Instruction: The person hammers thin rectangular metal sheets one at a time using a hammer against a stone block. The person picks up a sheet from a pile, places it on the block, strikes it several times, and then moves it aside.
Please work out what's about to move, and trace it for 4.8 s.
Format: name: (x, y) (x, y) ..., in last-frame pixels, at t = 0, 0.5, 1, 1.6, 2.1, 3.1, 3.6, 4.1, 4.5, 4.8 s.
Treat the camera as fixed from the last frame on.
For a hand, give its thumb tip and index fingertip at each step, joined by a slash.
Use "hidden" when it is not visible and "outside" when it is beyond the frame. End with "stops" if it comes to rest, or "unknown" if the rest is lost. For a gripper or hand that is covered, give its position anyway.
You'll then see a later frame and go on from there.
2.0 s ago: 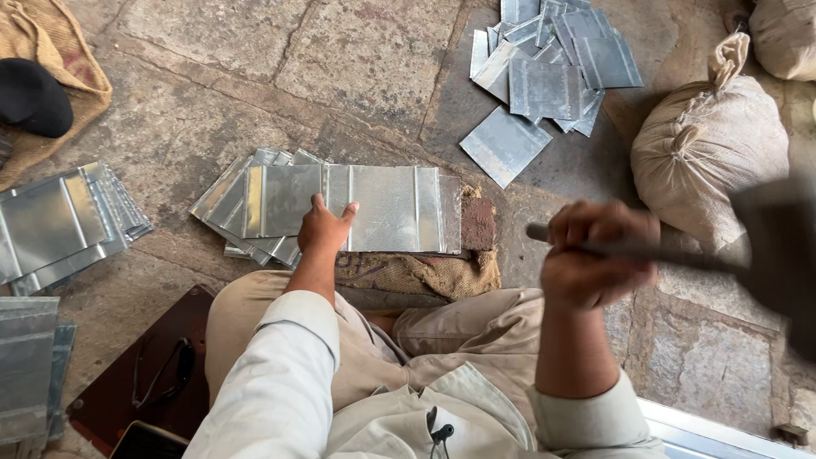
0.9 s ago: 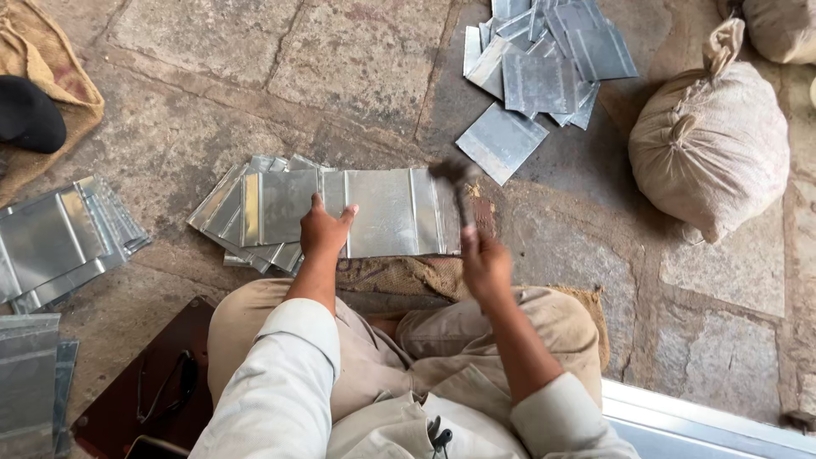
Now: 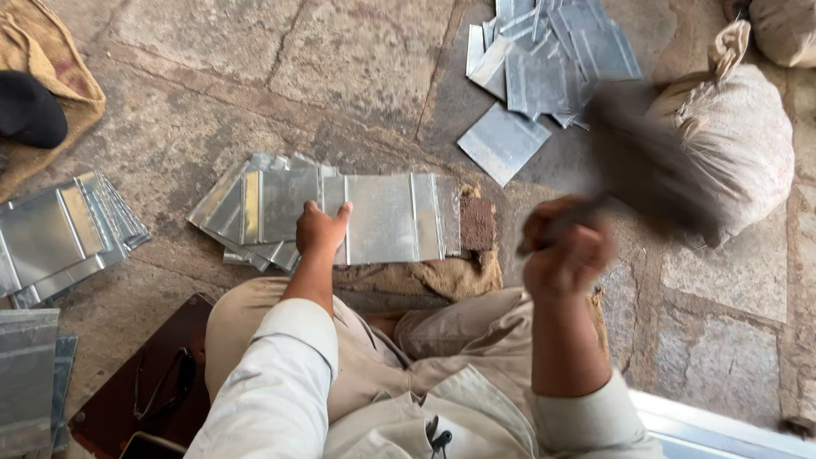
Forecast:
right hand: (564, 236)/(542, 220) (457, 239)/(461, 257) (470, 250)/(466, 249) (498, 270)/(482, 260) (596, 247)/(576, 236) (462, 248)/(461, 248) (546, 257)/(530, 243) (559, 210)/(542, 198) (461, 234)/(462, 237) (547, 194)/(535, 182)

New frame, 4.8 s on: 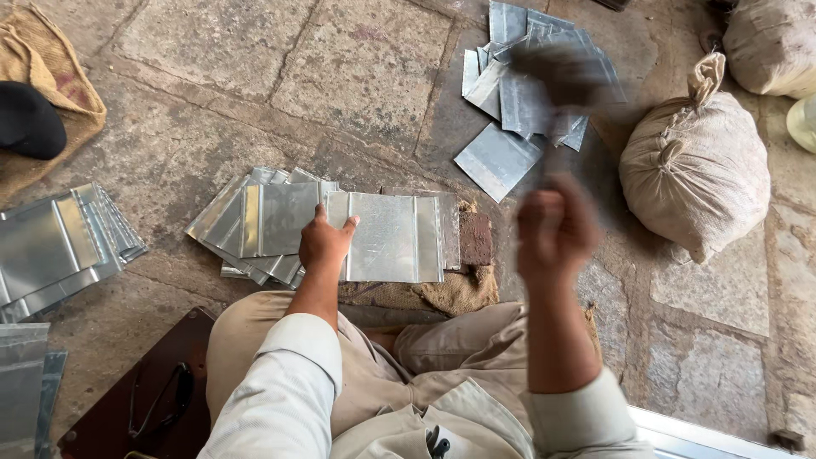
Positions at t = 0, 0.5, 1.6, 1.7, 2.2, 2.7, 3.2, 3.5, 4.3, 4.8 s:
left hand: (359, 220)/(320, 207) (363, 221)/(321, 205) (359, 221)/(318, 206) (358, 221)/(318, 206) (357, 221)/(316, 205) (356, 224)/(317, 206) (356, 223)/(316, 207) (355, 223)/(315, 206) (355, 221)/(316, 206) (328, 211)/(304, 195)
right hand: (543, 208)/(531, 197) (462, 233)/(467, 231) (514, 247)/(500, 238) (463, 240)/(459, 242) (558, 235)/(539, 211) (514, 203)/(506, 196) (449, 237)/(451, 233) (513, 213)/(504, 192) (446, 237)/(446, 235) (511, 224)/(505, 215)

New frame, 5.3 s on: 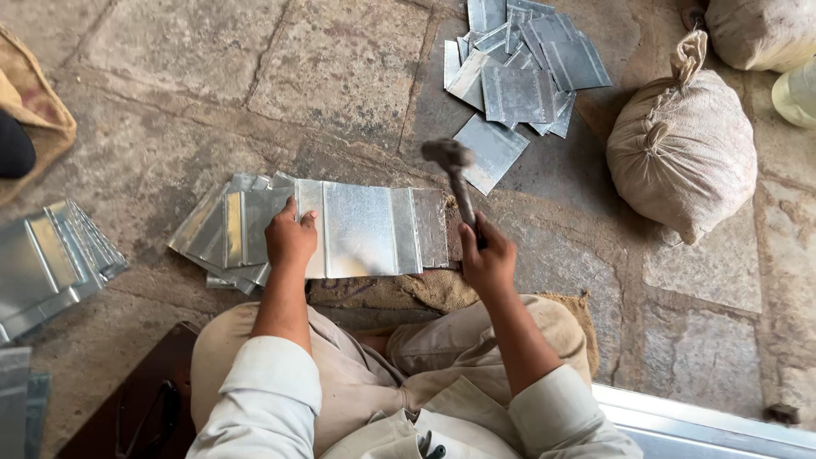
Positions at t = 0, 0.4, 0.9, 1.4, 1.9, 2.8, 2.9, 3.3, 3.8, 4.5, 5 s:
left hand: (313, 212)/(291, 197) (311, 212)/(290, 196) (309, 212)/(289, 197) (307, 210)/(291, 196) (307, 209)/(290, 197) (303, 208)/(294, 198) (302, 206)/(291, 195) (302, 207)/(289, 196) (301, 206)/(289, 196) stops
right hand: (464, 232)/(467, 222) (462, 237)/(465, 227) (458, 244)/(462, 236) (457, 245)/(461, 237) (455, 247)/(459, 241) (446, 264)/(449, 267) (453, 259)/(457, 260) (447, 268)/(453, 259) (450, 270)/(451, 266) (460, 261)/(463, 254) (458, 265)/(463, 258)

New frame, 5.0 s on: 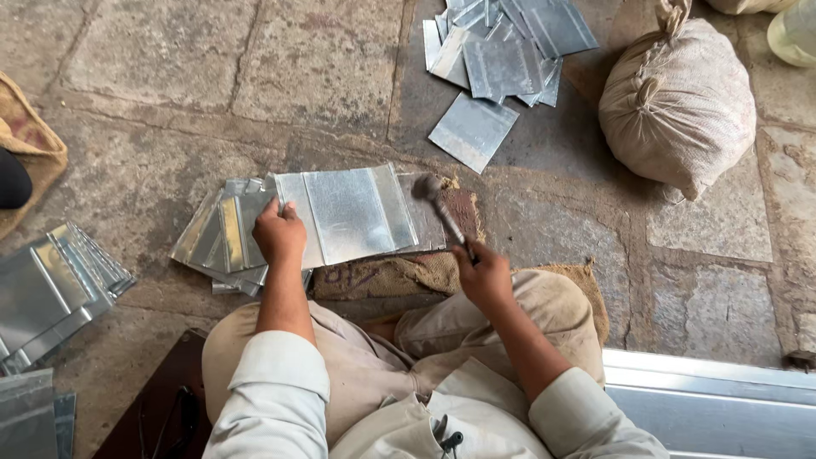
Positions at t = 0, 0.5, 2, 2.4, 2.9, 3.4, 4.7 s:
left hand: (288, 203)/(283, 197) (286, 199)/(278, 193) (323, 245)/(344, 231) (326, 263)/(346, 236) (334, 235)/(317, 241) (322, 214)/(301, 219) (325, 203)/(297, 218)
right hand: (457, 250)/(462, 241) (457, 251)/(459, 247) (466, 253)/(460, 261) (490, 245)/(483, 252) (497, 244)/(491, 237) (447, 268)/(454, 246) (439, 258)/(441, 250)

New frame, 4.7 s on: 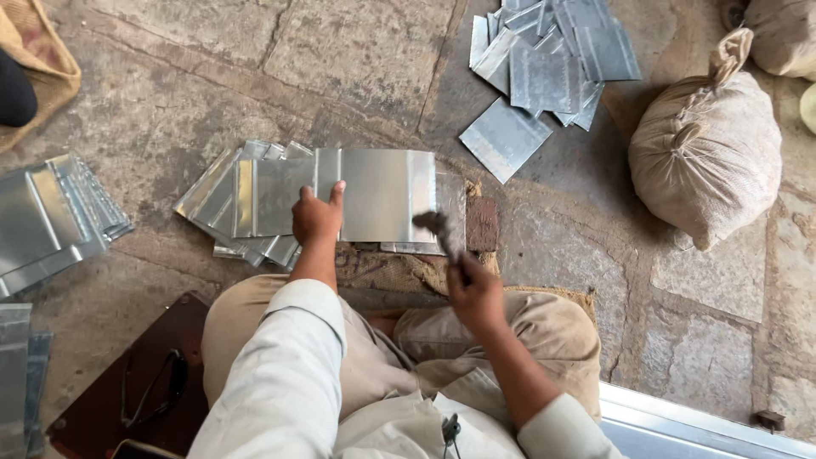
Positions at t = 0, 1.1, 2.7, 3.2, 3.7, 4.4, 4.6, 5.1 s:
right hand: (455, 260)/(459, 252) (444, 272)/(446, 263) (584, 290)/(589, 250) (545, 232)/(543, 217) (467, 246)/(464, 254) (492, 220)/(489, 212) (609, 260)/(607, 228) (517, 227)/(520, 210)

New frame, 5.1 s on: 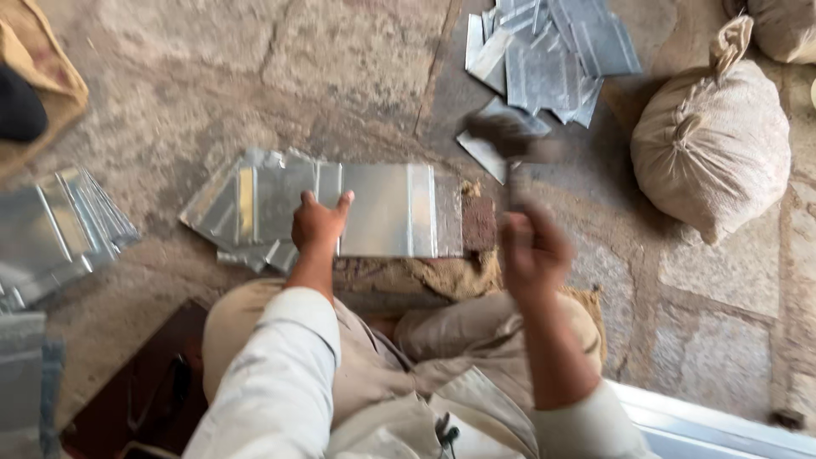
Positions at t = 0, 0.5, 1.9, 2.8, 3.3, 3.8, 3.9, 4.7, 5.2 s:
right hand: (511, 222)/(514, 205) (449, 247)/(448, 246) (468, 236)/(465, 233) (580, 220)/(580, 196) (477, 226)/(473, 232) (463, 249)/(460, 245) (451, 247)/(456, 239) (514, 213)/(504, 209) (444, 242)/(447, 237)

